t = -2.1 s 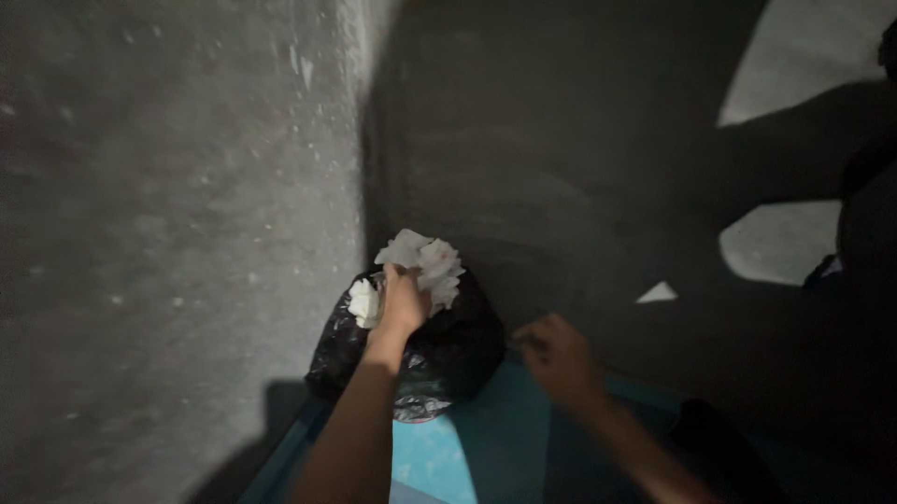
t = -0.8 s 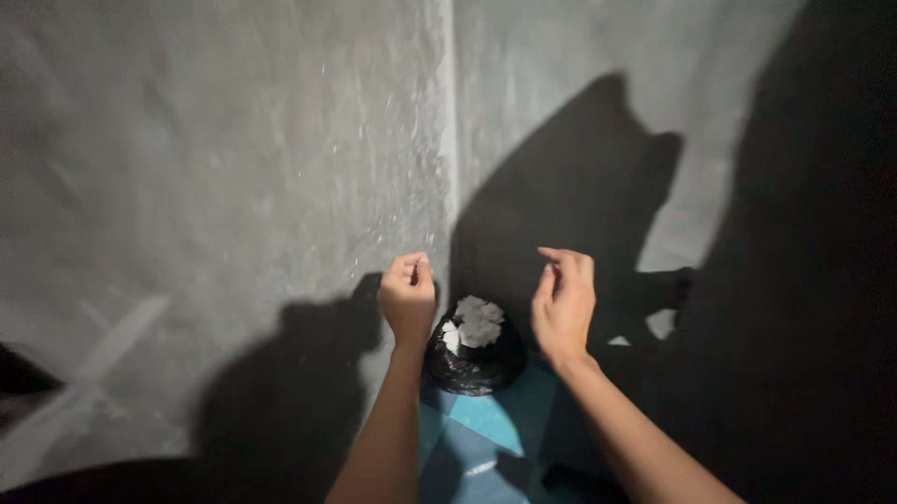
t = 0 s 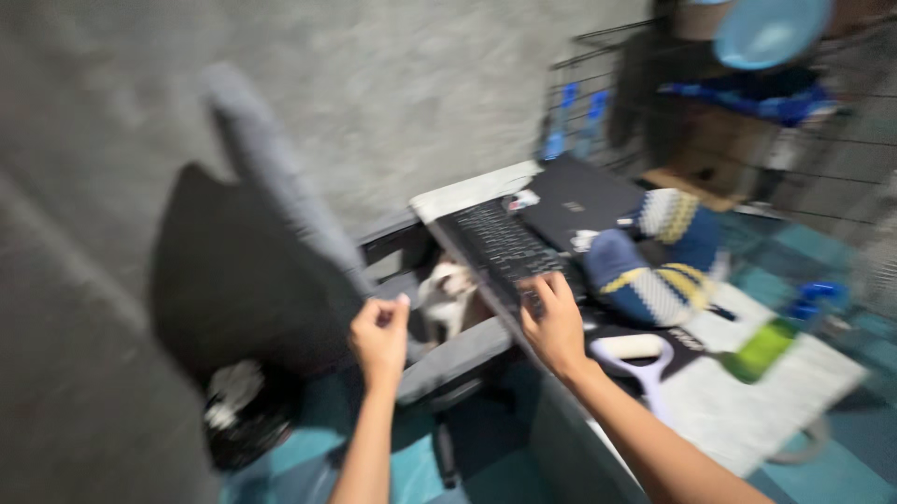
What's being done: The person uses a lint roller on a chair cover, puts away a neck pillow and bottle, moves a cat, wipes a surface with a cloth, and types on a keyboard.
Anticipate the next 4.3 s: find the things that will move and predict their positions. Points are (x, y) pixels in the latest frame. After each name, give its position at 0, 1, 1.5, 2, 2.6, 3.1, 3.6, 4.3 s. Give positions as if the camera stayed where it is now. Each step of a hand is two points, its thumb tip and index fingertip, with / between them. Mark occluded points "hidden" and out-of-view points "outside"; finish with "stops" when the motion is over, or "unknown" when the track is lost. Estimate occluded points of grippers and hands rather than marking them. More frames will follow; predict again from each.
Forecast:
navy, yellow and white neck pillow: (656, 263) (679, 267) (597, 201) (446, 189) (385, 284) (394, 303) (377, 298) (393, 305)
left hand: (401, 300)/(396, 312) (629, 287)/(613, 281) (528, 264)/(506, 254) (429, 234)/(421, 197) (390, 308)/(365, 307) (388, 324)/(371, 314) (384, 324)/(381, 300) (405, 316)/(392, 300)
right hand: (525, 301)/(521, 285) (671, 317)/(701, 336) (606, 237)/(611, 232) (473, 193)/(464, 162) (447, 274)/(447, 254) (459, 289)/(460, 274) (463, 286)/(464, 273) (456, 291)/(456, 279)

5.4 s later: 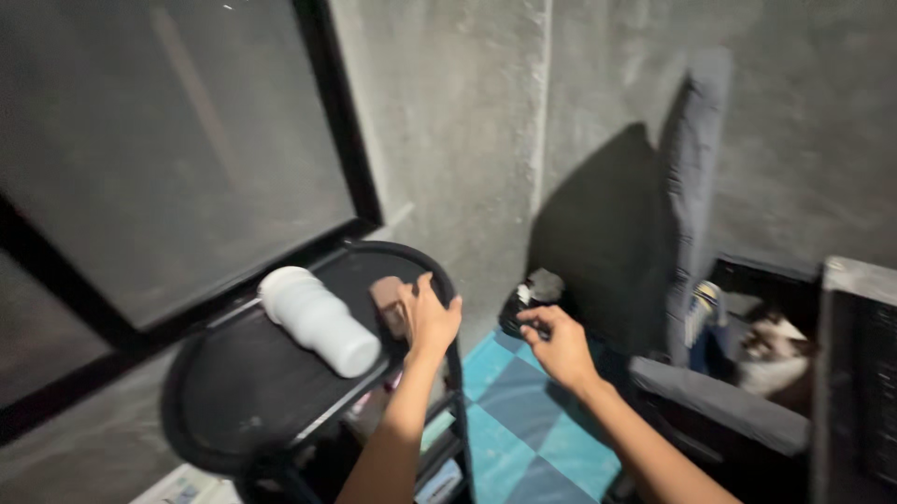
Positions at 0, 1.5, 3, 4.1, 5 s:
pink oblong case: (390, 304) outside outside outside outside
left hand: (460, 300)/(433, 274) outside outside outside (623, 218)/(606, 199)
right hand: (524, 329)/(523, 315) outside outside outside (642, 259)/(639, 246)

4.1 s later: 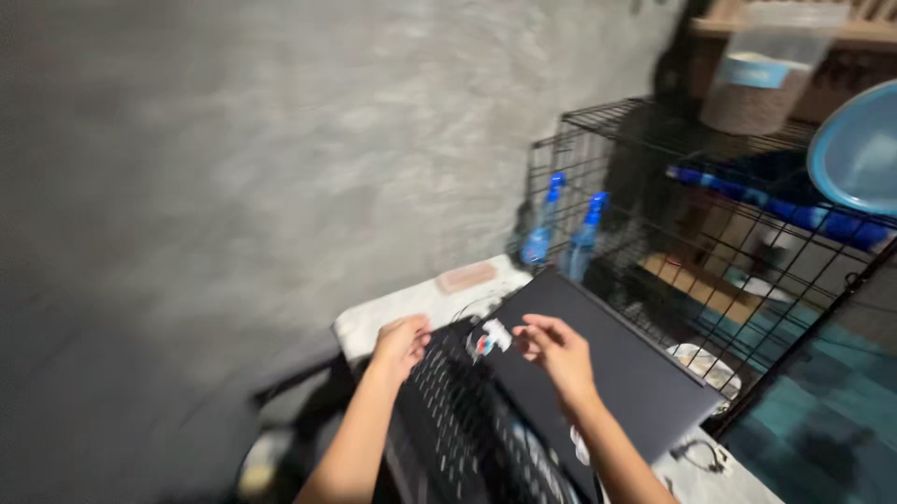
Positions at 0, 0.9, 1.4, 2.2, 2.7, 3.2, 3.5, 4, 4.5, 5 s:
white lidded tumbler: hidden hidden hidden hidden outside (489, 269) (471, 248) (459, 253) (457, 269) (426, 241)

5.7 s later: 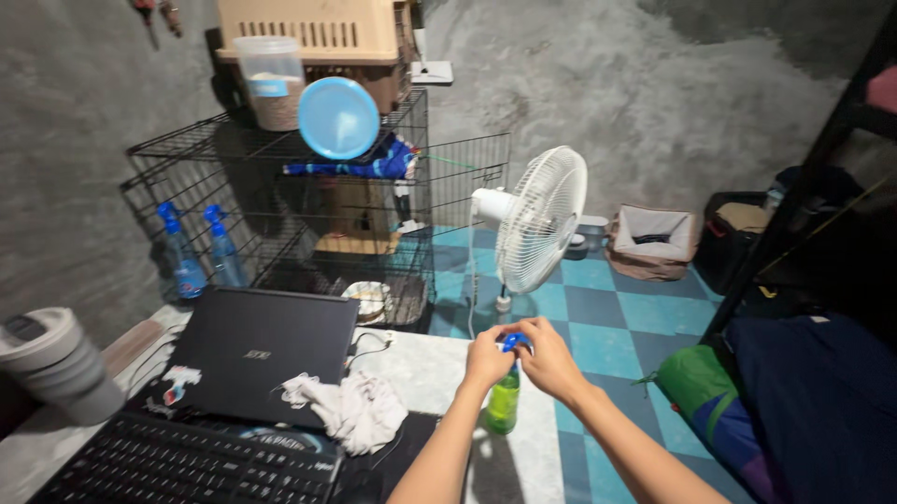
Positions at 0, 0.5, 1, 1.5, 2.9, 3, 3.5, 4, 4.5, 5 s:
green spray bottle with blue trigger: (505, 391) (488, 362) (297, 297) (191, 271) (174, 251) stops
black wire pet cage: (301, 217) (301, 217) (301, 217) (301, 217) (301, 217) (301, 217) (282, 219) stops
left hand: (517, 350)/(510, 330) (474, 305)/(466, 305) (270, 223)/(263, 226) (191, 236)/(177, 230) (261, 211)/(218, 181) (287, 211)/(246, 178) (295, 213)/(255, 196) (276, 221)/(242, 206) (294, 299)/(286, 294) (372, 461)/(359, 442)
right hand: (518, 347)/(509, 332) (493, 352)/(497, 316) (286, 289)/(297, 260) (191, 261)/(198, 239) (327, 216)/(350, 206) (360, 218)/(395, 209) (364, 225)/(389, 219) (346, 229)/(374, 216) (382, 299)/(388, 283) (430, 458)/(428, 437)

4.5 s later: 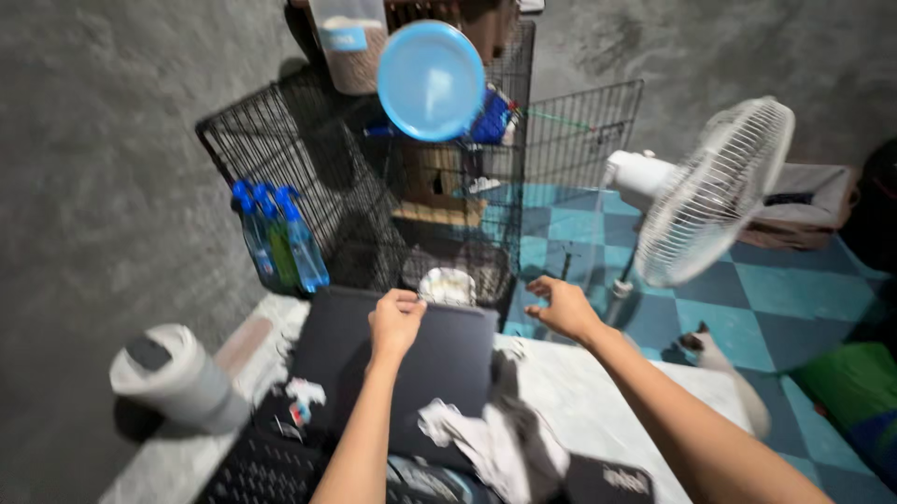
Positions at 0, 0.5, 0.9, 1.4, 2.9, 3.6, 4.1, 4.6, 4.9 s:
crumpled white cloth: (502, 448) (473, 441) (523, 492) outside outside outside outside outside outside
left hand: (423, 307)/(411, 299) (508, 490)/(489, 464) (466, 459)/(474, 444) outside outside outside outside unknown
right hand: (527, 310)/(531, 288) outside/(601, 497) outside outside/(561, 483) outside outside outside outside outside

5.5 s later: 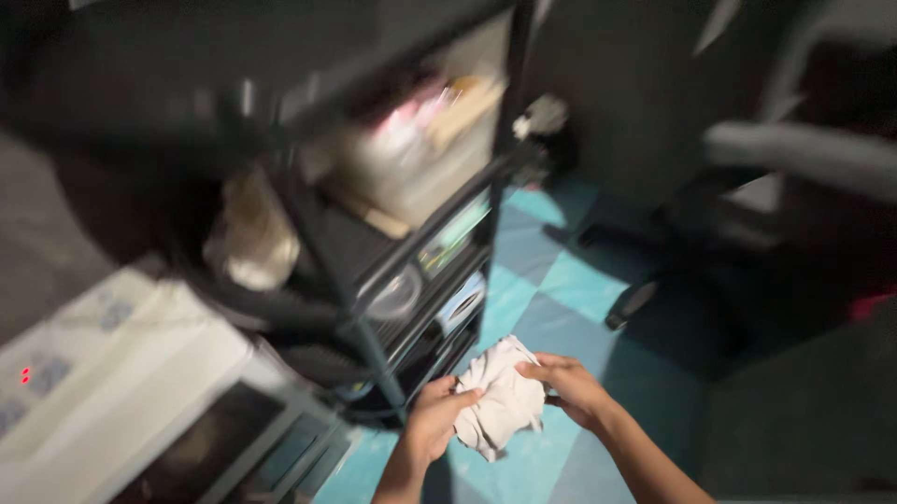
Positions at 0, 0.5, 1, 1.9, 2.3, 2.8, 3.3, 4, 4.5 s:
crumpled white cloth: (498, 395) (668, 290) (723, 81) (411, 37) outside outside hidden hidden hidden
left hand: (479, 390)/(480, 383) (547, 233)/(551, 244) (644, 70)/(667, 88) (399, 77)/(401, 81) (440, 12)/outside (805, 81)/(802, 64) outside outside outside
right hand: (520, 364)/(515, 365) (757, 238)/(708, 240) (815, 86)/(771, 98) (467, 40)/(470, 40) (516, 40)/(503, 23) outside outside outside outside

